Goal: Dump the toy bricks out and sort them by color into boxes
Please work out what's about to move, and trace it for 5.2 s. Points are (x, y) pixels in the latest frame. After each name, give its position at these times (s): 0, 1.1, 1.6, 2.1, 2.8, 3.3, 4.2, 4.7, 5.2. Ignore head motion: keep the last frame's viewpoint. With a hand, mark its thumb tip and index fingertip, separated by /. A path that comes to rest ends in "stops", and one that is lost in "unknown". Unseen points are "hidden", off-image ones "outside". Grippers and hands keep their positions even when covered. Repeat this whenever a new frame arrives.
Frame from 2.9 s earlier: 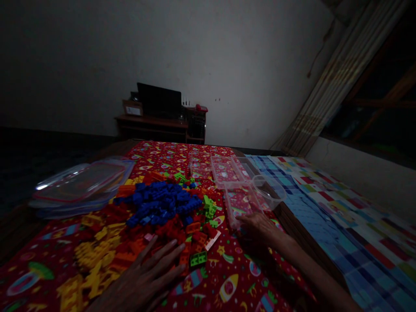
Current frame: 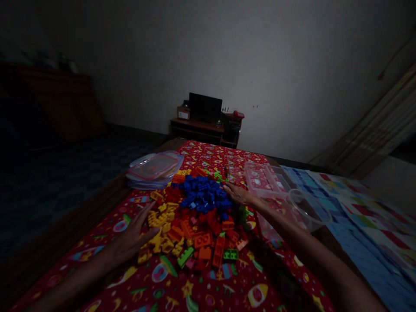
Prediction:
stack of clear plastic lids: (155, 168) (162, 163) stops
pile of colorful toy bricks: (198, 217) (196, 215) (194, 216) (194, 225) (196, 229) (196, 232) (192, 230) (189, 226) (189, 228)
left hand: (157, 223)/(156, 201) (160, 181)/(152, 164) (173, 194)/(173, 180) (187, 201)/(186, 176) (172, 246)/(175, 202) (192, 208)/(189, 178) (186, 218)/(189, 192) (148, 200)/(148, 190) (180, 186)/(176, 176)

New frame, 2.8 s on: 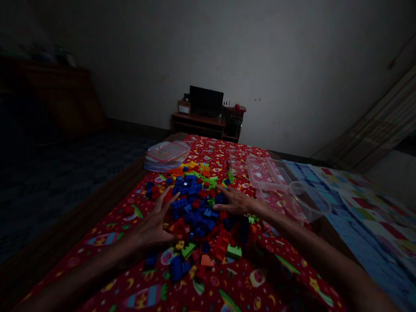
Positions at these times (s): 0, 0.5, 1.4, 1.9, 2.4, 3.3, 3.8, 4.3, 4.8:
pile of colorful toy bricks: (200, 217) (201, 219) (197, 218) (193, 218) (194, 221) (192, 223) (196, 220) (196, 222) (199, 224)
left hand: (178, 233)/(179, 193) (196, 198)/(192, 171) (190, 208)/(193, 184) (153, 192)/(152, 182) (183, 178)/(179, 169) (147, 182)/(150, 174) (185, 174)/(189, 171) unknown
right hand: (213, 209)/(215, 187) (204, 187)/(202, 173) (212, 205)/(203, 187) (192, 156)/(195, 159) unknown

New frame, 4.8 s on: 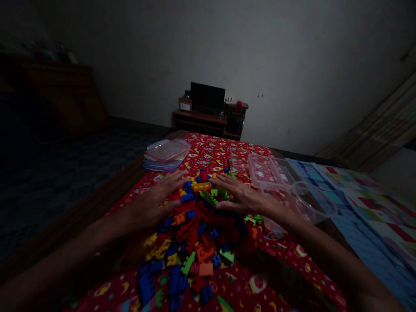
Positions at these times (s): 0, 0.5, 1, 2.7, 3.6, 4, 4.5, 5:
pile of colorful toy bricks: (196, 227) (199, 219) (200, 219) (198, 216) (206, 211) (200, 205) (203, 209) (193, 214)
left hand: (181, 203)/(190, 182) (196, 236)/(208, 227) (204, 185)/(207, 176) unknown
right hand: (216, 209)/(207, 183) (210, 199)/(200, 182) (230, 180)/(231, 173) (198, 261)/(187, 243) (230, 242)/(237, 208) (217, 209)/(217, 189) (219, 162)/(219, 160) (196, 161)/(196, 161)

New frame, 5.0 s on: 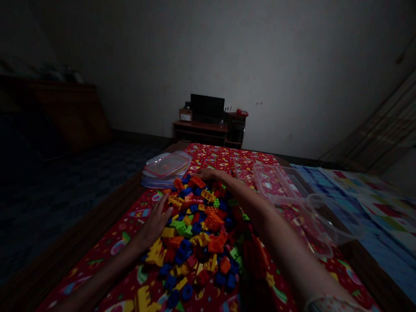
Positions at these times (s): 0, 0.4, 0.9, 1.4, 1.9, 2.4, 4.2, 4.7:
pile of colorful toy bricks: (198, 238) (210, 241) (215, 241) (210, 236) (211, 237) (210, 244) hidden (213, 246)
left hand: (171, 207)/(168, 195) (199, 205)/(199, 188) (208, 190)/(214, 179) (206, 189)/(210, 192) (202, 178)/(205, 176) (215, 181)/(219, 182) unknown
right hand: (200, 176)/(200, 175) (203, 185)/(208, 188) (243, 172)/(240, 175) (250, 178)/(245, 179) (228, 171)/(227, 175) (218, 192)/(221, 193) outside/(312, 282) (288, 305)/(272, 277)

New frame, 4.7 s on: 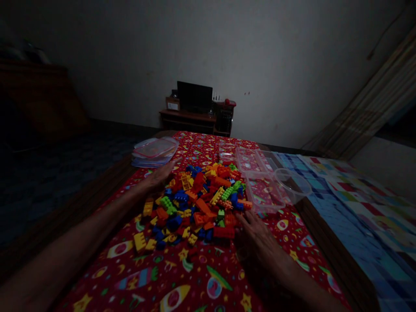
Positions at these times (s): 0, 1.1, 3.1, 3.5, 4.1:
pile of colorful toy bricks: (194, 205) (201, 201) (199, 202) (198, 201) (202, 205)
left hand: (177, 163)/(181, 161) (200, 199)/(201, 171) (189, 167)/(194, 161) (165, 176)/(168, 171) (188, 178)/(190, 170)
right hand: (246, 236)/(236, 219) (207, 198)/(202, 188) (194, 174)/(198, 172) (218, 177)/(218, 171) (218, 180)/(215, 174)

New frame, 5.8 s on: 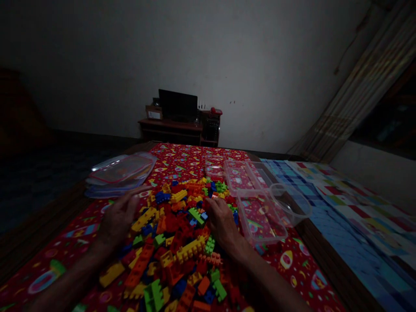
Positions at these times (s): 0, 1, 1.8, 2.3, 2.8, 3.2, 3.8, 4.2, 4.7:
orange toy brick: hidden (218, 159) (221, 171) stops
orange toy brick: hidden hidden (199, 189) (202, 181) (213, 171) stops
orange toy brick: hidden (216, 200) (216, 200) (216, 200) (216, 200) (216, 199) (218, 183) (214, 161) (217, 166)
right hand: (212, 210)/(203, 202) (198, 224)/(190, 215) (202, 221)/(199, 219) (203, 222)/(198, 221) (202, 221)/(198, 221) (201, 222)/(197, 220) stops

